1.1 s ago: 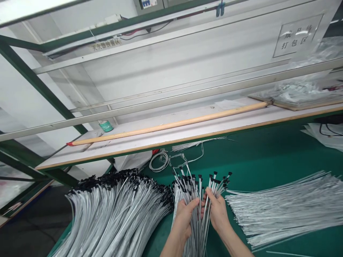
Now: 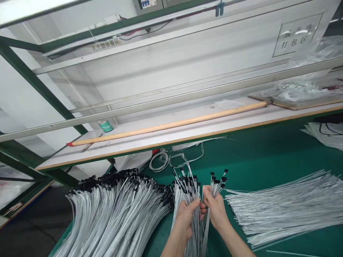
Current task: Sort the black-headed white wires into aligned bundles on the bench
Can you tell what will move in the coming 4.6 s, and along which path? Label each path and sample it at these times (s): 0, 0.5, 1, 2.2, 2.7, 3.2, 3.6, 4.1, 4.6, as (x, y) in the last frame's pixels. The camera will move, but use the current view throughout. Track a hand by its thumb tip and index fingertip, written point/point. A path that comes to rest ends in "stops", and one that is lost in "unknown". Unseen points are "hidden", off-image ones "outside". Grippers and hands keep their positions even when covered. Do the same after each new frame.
right hand: (203, 187)/(204, 194) (198, 189)/(199, 194) (201, 189)/(203, 194) (198, 189)/(203, 196) (198, 189)/(203, 198) (197, 189)/(200, 194) (199, 190)/(204, 201) (204, 187)/(208, 199) (198, 188)/(200, 193)

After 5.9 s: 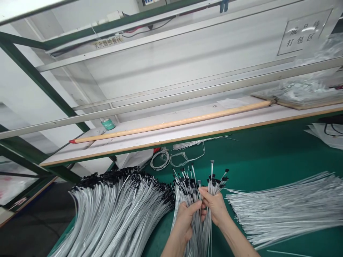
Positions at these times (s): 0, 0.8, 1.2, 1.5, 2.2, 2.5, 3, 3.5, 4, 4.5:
left hand: (202, 200)/(200, 202) (206, 206)/(201, 202) (199, 198)/(197, 202) (199, 199)/(198, 201) (197, 198)/(196, 199) (199, 199)/(198, 197) (199, 198)/(199, 197) (197, 196)/(195, 200) (200, 202)/(199, 198) (197, 199)/(197, 200)
right hand: (199, 187)/(200, 191) (198, 181)/(198, 179) (205, 181)/(206, 190) (198, 190)/(199, 193) (201, 189)/(201, 196) (195, 194)/(198, 193) (196, 192)/(201, 199) (201, 189)/(201, 197) (193, 195)/(198, 199) (197, 194)/(198, 201)

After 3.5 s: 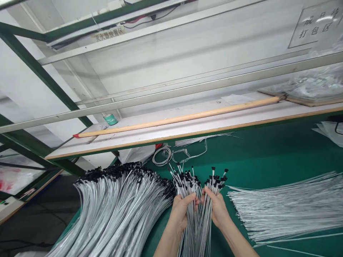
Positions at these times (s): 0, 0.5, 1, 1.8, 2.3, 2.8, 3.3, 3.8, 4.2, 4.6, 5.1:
right hand: (203, 186)/(203, 194) (195, 191)/(200, 195) (199, 190)/(199, 197) (194, 191)/(196, 194) (199, 188)/(198, 193) (199, 187)/(200, 195) (195, 192)/(198, 196) (199, 190)/(203, 199) (201, 187)/(201, 195) (195, 191)/(196, 192) (196, 190)/(199, 197)

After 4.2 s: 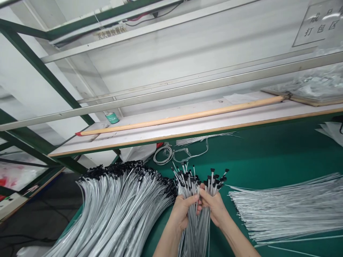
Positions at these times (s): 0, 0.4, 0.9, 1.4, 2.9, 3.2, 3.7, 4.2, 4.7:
right hand: (202, 186)/(202, 194) (196, 190)/(197, 191) (197, 190)/(200, 196) (202, 187)/(203, 192) (197, 190)/(199, 194) (198, 190)/(199, 193) (196, 190)/(199, 190) (201, 188)/(203, 194) (194, 189)/(197, 186)

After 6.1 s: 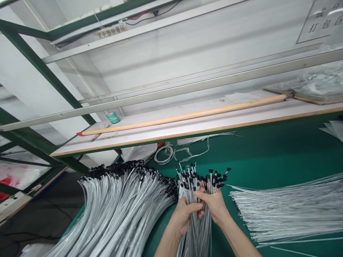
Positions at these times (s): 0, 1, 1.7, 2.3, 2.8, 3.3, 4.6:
left hand: (203, 203)/(202, 191) (201, 200)/(202, 198) (199, 199)/(197, 207) (196, 193)/(198, 202) (203, 196)/(203, 200) (199, 195)/(197, 200) (203, 198)/(200, 203)
right hand: (195, 190)/(199, 184) (202, 186)/(202, 189) (204, 184)/(207, 192) (205, 182)/(204, 192) (200, 184)/(203, 186) (207, 184)/(207, 189) (197, 191)/(203, 190)

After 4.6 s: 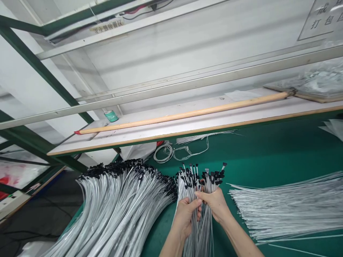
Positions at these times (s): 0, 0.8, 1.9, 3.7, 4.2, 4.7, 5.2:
left hand: (202, 197)/(199, 201) (199, 194)/(199, 201) (197, 193)/(196, 200) (199, 194)/(201, 192) (195, 194)/(194, 199) (199, 195)/(200, 203) (200, 194)/(202, 200)
right hand: (196, 190)/(202, 189) (205, 184)/(207, 190) (206, 185)/(206, 185) (198, 186)/(202, 193) (205, 185)/(207, 188) (197, 187)/(199, 182) (200, 184)/(203, 179)

